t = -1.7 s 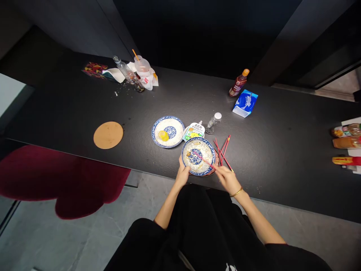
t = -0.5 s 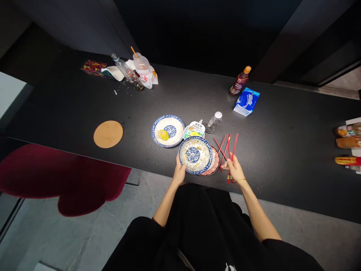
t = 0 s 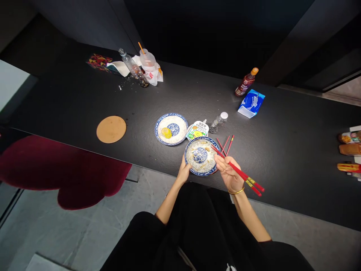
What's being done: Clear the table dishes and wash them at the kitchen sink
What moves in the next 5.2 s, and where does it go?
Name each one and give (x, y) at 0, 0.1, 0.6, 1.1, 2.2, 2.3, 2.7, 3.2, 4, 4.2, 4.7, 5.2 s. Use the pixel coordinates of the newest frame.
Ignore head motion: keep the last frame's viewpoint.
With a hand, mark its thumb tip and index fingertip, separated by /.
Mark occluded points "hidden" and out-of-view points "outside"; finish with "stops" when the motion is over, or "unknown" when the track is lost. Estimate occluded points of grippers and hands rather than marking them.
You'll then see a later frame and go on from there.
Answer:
blue and white patterned plate: (202, 156) (202, 157) (201, 154) (197, 155) (197, 153) (196, 152) (195, 154) (194, 152) (195, 156) (198, 155) stops
pair of red chopsticks: (238, 171) (234, 167) (209, 178) (214, 182) (221, 183) (217, 183) (220, 179) (215, 190) (216, 178) (206, 178) (213, 172) (217, 176)
left hand: (192, 165)/(188, 150) (191, 166)/(188, 151) (190, 164)/(185, 148) (187, 164)/(182, 148) (188, 164)/(182, 148) (188, 164)/(182, 147) (188, 165)/(182, 148) (186, 164)/(180, 147) (186, 164)/(182, 148) (188, 163)/(184, 148) (190, 163)/(187, 148) (191, 162)/(187, 146)
right hand: (228, 164)/(224, 165) (225, 161)/(222, 166) (204, 172)/(200, 167) (208, 174)/(205, 172) (215, 176)/(210, 172) (212, 177)/(209, 173) (212, 174)/(209, 170) (211, 181)/(207, 175) (210, 169)/(207, 165) (204, 172)/(201, 169) (208, 163)/(206, 161) (211, 166)/(208, 163)

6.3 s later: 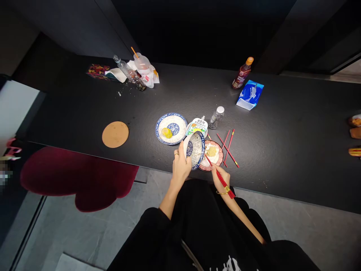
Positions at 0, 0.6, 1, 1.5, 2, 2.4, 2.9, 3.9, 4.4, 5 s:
right hand: (212, 165)/(210, 160) (211, 166)/(209, 162) (213, 171)/(210, 166) (216, 171)/(213, 166) (211, 167)/(208, 162) (212, 169)/(209, 163) (214, 169)/(210, 165) (215, 169)/(214, 163) (210, 175)/(207, 169) (212, 169)/(210, 162)

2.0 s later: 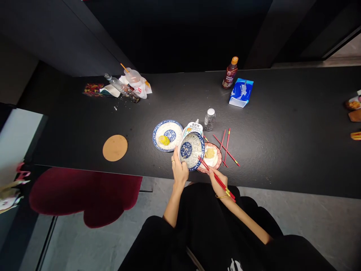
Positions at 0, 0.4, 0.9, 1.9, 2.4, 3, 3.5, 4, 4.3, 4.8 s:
blue and white patterned plate: (191, 151) (192, 153) (192, 151) (189, 149) (189, 150) (191, 154) (191, 156) (178, 162) (170, 167) (173, 169)
pair of red chopsticks: (217, 178) (218, 178) (219, 180) (221, 179) (216, 183) (217, 179) (207, 179) (234, 175) (253, 171) (224, 158)
left hand: (183, 162)/(176, 146) (185, 163)/(178, 148) (184, 164)/(176, 148) (182, 162)/(174, 147) (182, 162)/(174, 147) (183, 163)/(177, 149) (180, 163)/(177, 149) (165, 172)/(160, 160) (160, 179)/(157, 173) (163, 180)/(161, 175)
right hand: (209, 170)/(206, 165) (210, 171)/(207, 165) (212, 171)/(208, 167) (213, 171)/(212, 165) (208, 177)/(205, 172) (210, 171)/(208, 164) (201, 174)/(197, 167) (228, 166)/(222, 163) (247, 159)/(238, 159) (218, 158)/(226, 163)

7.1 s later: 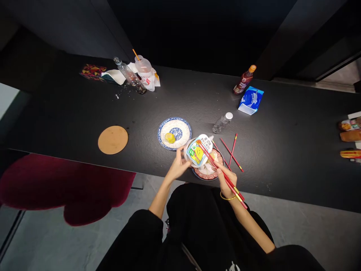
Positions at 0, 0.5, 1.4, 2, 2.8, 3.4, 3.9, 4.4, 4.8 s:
pair of red chopsticks: (223, 175) (229, 179) (238, 180) (226, 170) (222, 183) (215, 175) (226, 182) (222, 180) (221, 178)
small white bowl: (194, 154) (199, 160) (204, 164) (190, 154) (199, 159) (190, 155) (193, 157) (198, 155) (198, 155)
green and yellow printed pouch: (199, 150) (211, 162) stops
left hand: (193, 160)/(186, 147) (203, 173)/(195, 158) (199, 176)/(200, 166) (193, 169)/(183, 155) (201, 173)/(195, 159) (192, 167)/(181, 153) (192, 169)/(181, 153) (197, 169)/(185, 152) (196, 169)/(186, 152)
right hand: (217, 170)/(214, 161) (224, 173)/(220, 166) (230, 171)/(225, 167) (221, 165)/(218, 162) (214, 173)/(210, 171) (211, 169)/(208, 168) (221, 172)/(213, 171) (215, 174)/(213, 175) (211, 169)/(207, 168)

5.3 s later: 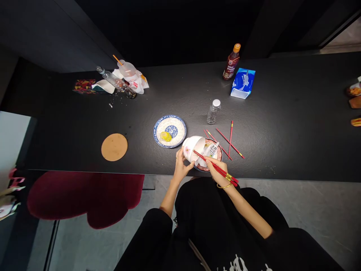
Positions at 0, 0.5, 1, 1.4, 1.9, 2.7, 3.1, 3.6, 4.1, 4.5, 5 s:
pair of red chopsticks: (218, 169) (219, 172) (219, 175) (217, 176) (214, 177) (228, 177) (229, 169) (224, 164) (220, 162) (236, 164) (243, 165)
small white bowl: (194, 149) (191, 147) (190, 147) (189, 146) (189, 147) (187, 126) (196, 124) stops
yellow food scrap: (165, 136) (165, 136) (165, 136) (165, 136) (165, 136) (165, 136) (165, 136) (165, 136) (171, 138) (213, 158) (215, 161)
left hand: (194, 162)/(183, 147) (192, 160)/(180, 147) (193, 161)/(180, 148) (192, 160)/(180, 148) (190, 161)/(179, 147) (182, 132)/(179, 128) (193, 130)/(190, 126) (189, 134)/(191, 134) (172, 141)/(168, 132) (211, 162)/(217, 156) (215, 163)/(219, 152)

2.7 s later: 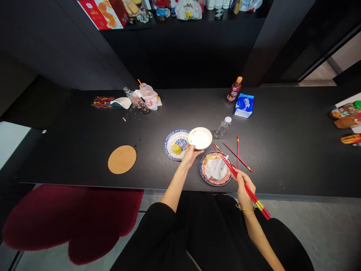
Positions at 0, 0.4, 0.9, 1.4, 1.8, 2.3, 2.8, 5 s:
blue and white patterned plate: (215, 169) (215, 169) (215, 169) (215, 169) (215, 169) (215, 169) (217, 170) (179, 144)
pair of red chopsticks: (245, 186) (245, 179) (240, 174) (237, 171) (250, 174) (256, 175) (234, 171) (228, 158)
pink-rimmed plate: (216, 168) (216, 168) (216, 168) (216, 168) (216, 168) (216, 168) (217, 169) (179, 143)
green and yellow printed pouch: (218, 168) (218, 168) (218, 168) (218, 168) (218, 168) (218, 168) (216, 166) (179, 139)
yellow food scrap: (177, 149) (177, 149) (177, 149) (182, 150) (225, 169) (227, 173) (223, 173) (183, 147)
left hand: (196, 144)/(192, 141) (204, 143)/(200, 139) (200, 147)/(201, 146) (185, 153)/(181, 144) (225, 172)/(230, 166) (228, 174)/(232, 163) (200, 163)/(202, 160) (228, 157)/(229, 158)
right hand: (238, 174)/(234, 170) (240, 169)/(236, 166) (234, 166)/(230, 165) (231, 162)/(226, 162) (249, 170)/(245, 169) (262, 174)/(251, 169) (235, 168)/(228, 161) (223, 156)/(229, 152)

